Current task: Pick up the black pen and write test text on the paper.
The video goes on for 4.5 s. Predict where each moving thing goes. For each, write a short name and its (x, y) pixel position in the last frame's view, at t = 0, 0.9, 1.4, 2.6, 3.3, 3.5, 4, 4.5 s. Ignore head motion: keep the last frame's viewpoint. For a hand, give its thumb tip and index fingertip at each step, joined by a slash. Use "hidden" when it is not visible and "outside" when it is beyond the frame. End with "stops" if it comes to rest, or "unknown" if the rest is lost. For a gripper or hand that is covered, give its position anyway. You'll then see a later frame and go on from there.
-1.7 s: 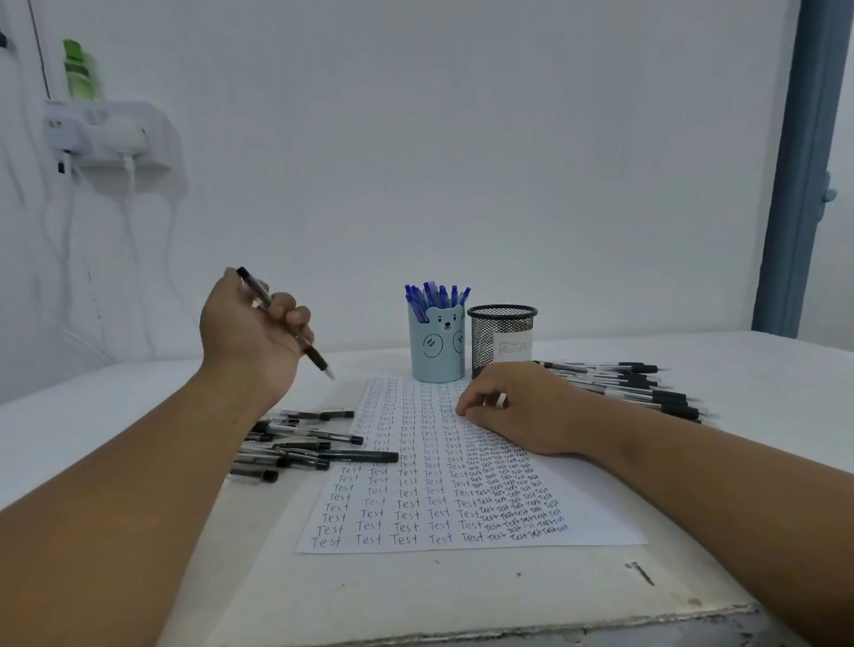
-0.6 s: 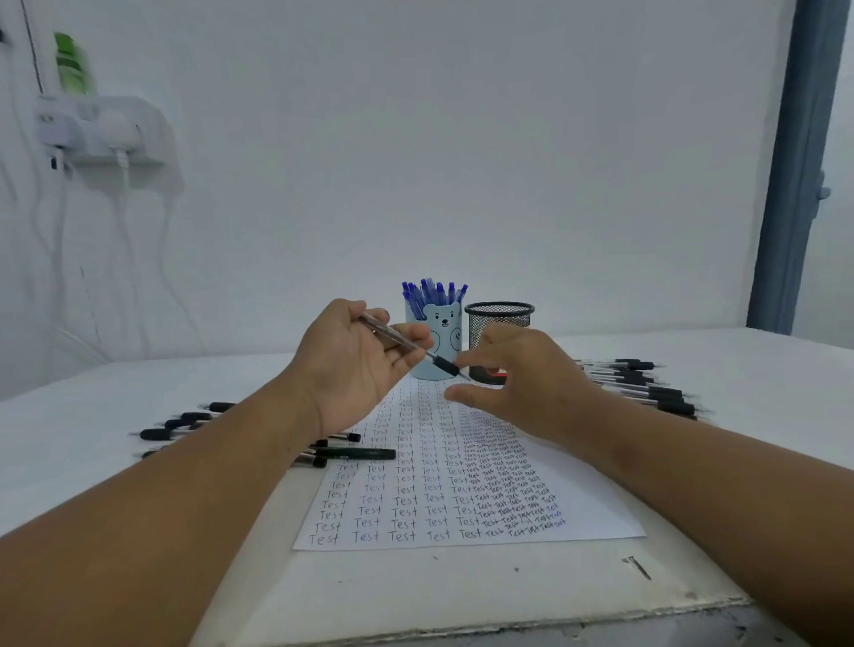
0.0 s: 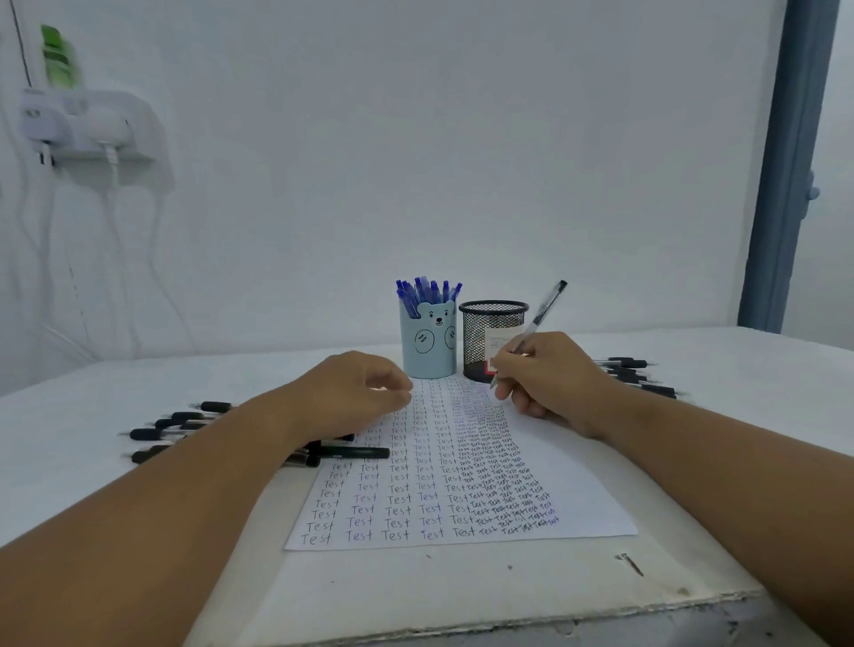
left hand: (411, 395)/(416, 394) (405, 412)/(407, 410) stops
right hand: (500, 363)/(497, 379) (493, 380)/(500, 401) (494, 379)/(504, 402) (490, 380)/(502, 395) (492, 378)/(501, 391) (490, 379)/(503, 390) (489, 379)/(502, 390) (509, 311)/(506, 369)

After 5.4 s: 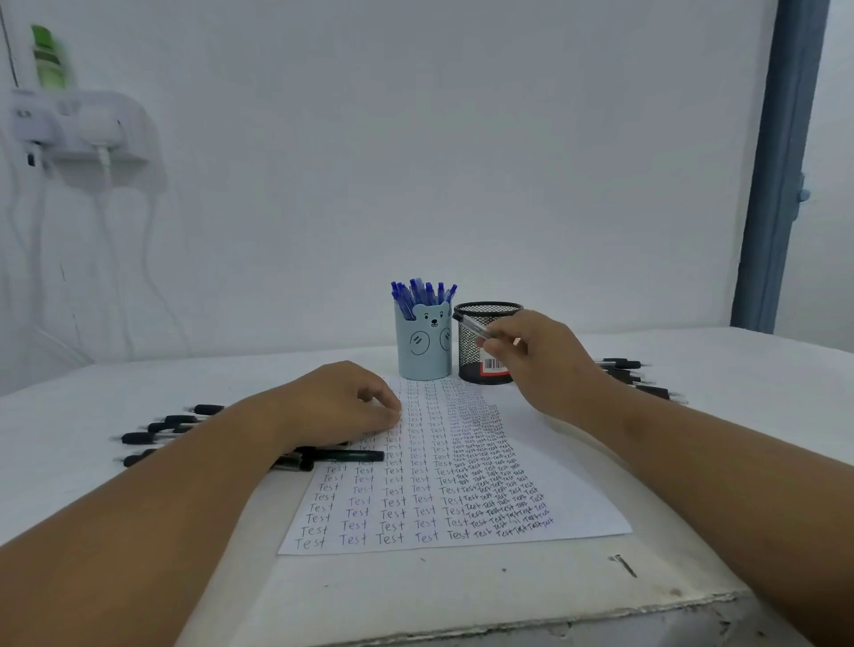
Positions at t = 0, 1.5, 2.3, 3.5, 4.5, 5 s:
black retractable pen: hidden (333, 400) (325, 353) (519, 337) stops
left hand: (398, 409)/(402, 412) (330, 397)/(334, 406) (284, 312)/(284, 312) (421, 423)/(410, 410) stops
right hand: (488, 338)/(483, 349) (462, 404)/(454, 407) (462, 405)/(454, 409) (492, 373)/(497, 394) (491, 378)/(495, 398) (491, 377)/(504, 396)

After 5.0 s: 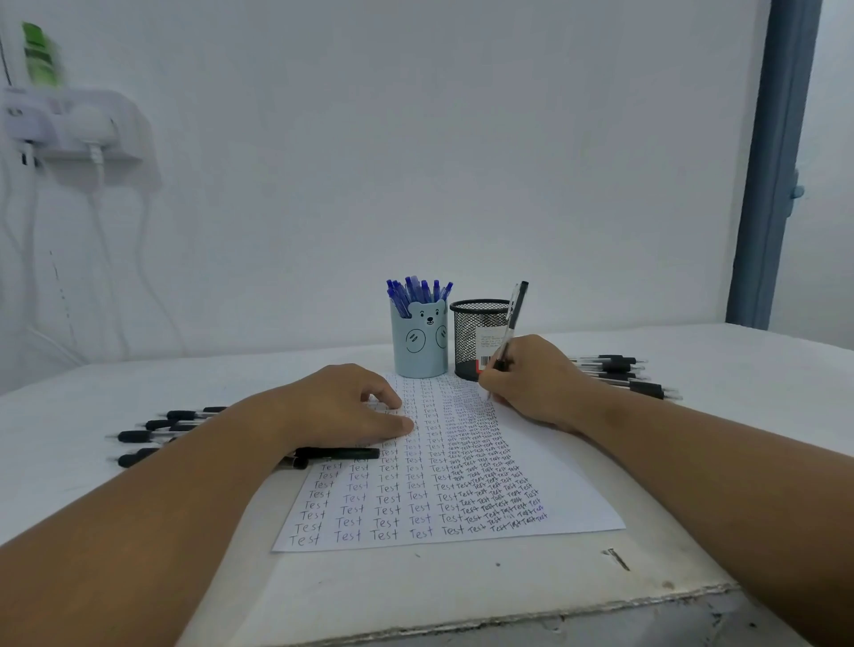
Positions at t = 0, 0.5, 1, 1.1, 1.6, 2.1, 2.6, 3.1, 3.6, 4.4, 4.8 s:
black retractable pen: (508, 335) (507, 335) (506, 334) (507, 334) (506, 332) (499, 312) (481, 324) (481, 336) (551, 354) hidden hidden
black retractable pen: hidden hidden hidden hidden hidden hidden hidden hidden hidden (313, 410) (327, 390)
left hand: (414, 420)/(403, 406) (414, 420)/(403, 406) (414, 419)/(403, 405) (413, 419)/(404, 405) (414, 419)/(403, 405) (413, 418)/(404, 405) (413, 419)/(405, 405) (413, 418)/(404, 404) (412, 419)/(404, 405) (347, 387)/(355, 387) (312, 415)/(325, 415)
right hand: (486, 374)/(499, 393) (486, 375)/(499, 389) (484, 372)/(499, 385) (485, 373)/(500, 386) (483, 368)/(499, 381) (494, 322)/(478, 309) (477, 327)/(467, 331) (483, 340)/(477, 350) (584, 361)/(568, 369) (424, 404)/(416, 401) (423, 414)/(417, 415)

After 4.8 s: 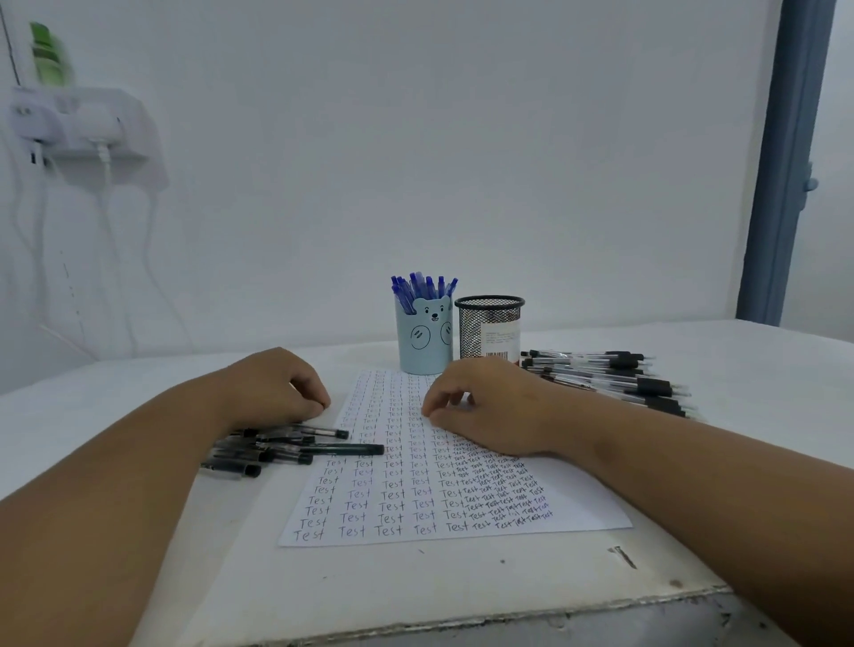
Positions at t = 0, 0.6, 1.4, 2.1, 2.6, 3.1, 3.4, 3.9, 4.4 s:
black retractable pen: (332, 386) (354, 352) (509, 308) (514, 330) stops
left hand: (317, 411)/(330, 411) (325, 290)/(332, 299) (391, 312)/(412, 328) (419, 414)/(416, 408) stops
right hand: (428, 411)/(422, 412) (438, 404)/(426, 399) (488, 351)/(497, 366) (485, 362)/(491, 384) (487, 364)/(491, 386) (488, 367)/(496, 392) (488, 366)/(497, 391) (488, 366)/(501, 386) (487, 364)/(503, 381)

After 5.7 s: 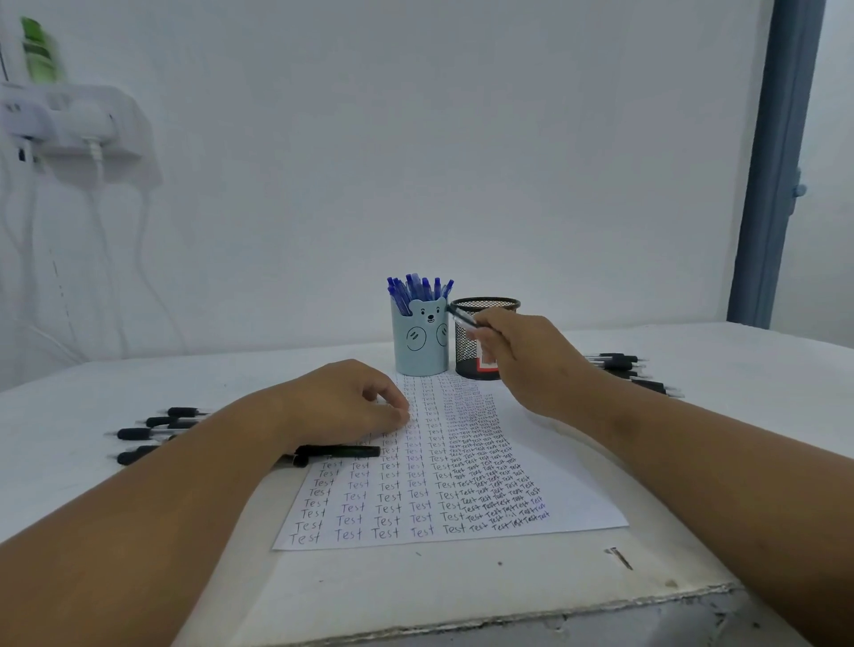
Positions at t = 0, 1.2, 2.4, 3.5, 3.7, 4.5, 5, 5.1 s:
black retractable pen: (192, 411) hidden (349, 355) (521, 342) (515, 336) stops
left hand: (410, 409)/(409, 411) (317, 414)/(332, 411) (313, 308)/(317, 299) (417, 421)/(415, 410) stops
right hand: (480, 328)/(475, 350) (437, 406)/(427, 410) (441, 405)/(427, 399) (489, 368)/(487, 381) (485, 362)/(495, 389) (482, 367)/(493, 395) (484, 366)/(499, 391) (484, 367)/(501, 391)

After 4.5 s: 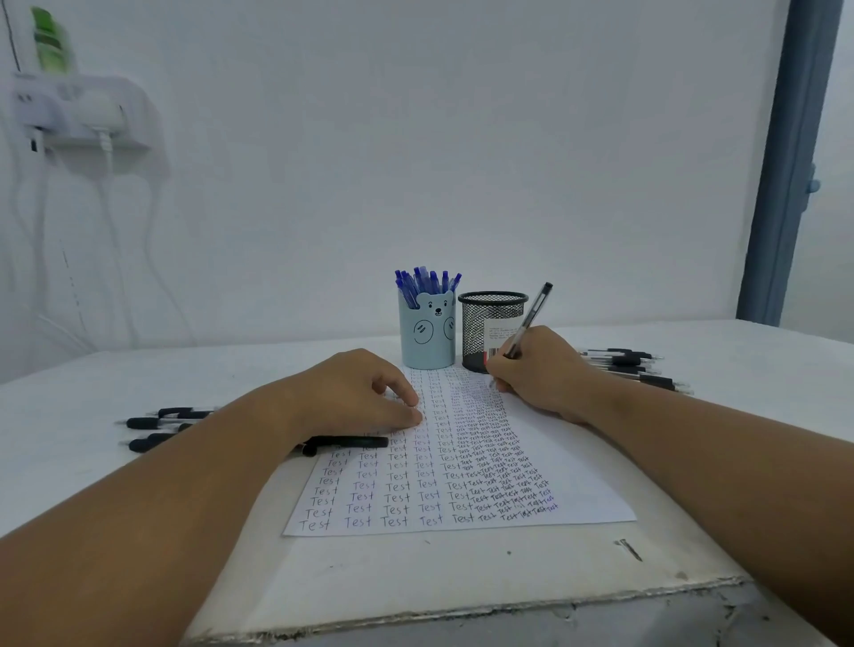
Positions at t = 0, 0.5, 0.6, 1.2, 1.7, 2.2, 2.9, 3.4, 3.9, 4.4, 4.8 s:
black retractable pen: (522, 332) (521, 331) (521, 332) (523, 331) (523, 331) (530, 320) (519, 308) (488, 325) (501, 331) (559, 347) hidden
right hand: (490, 361)/(500, 389) (491, 360)/(507, 385) (491, 360)/(508, 385) (494, 361)/(512, 386) (494, 357)/(515, 382) (499, 327)/(500, 366) (507, 306)/(490, 308) (474, 332)/(482, 340) (492, 334)/(487, 342) (581, 351)/(552, 338) (525, 335)/(509, 322)

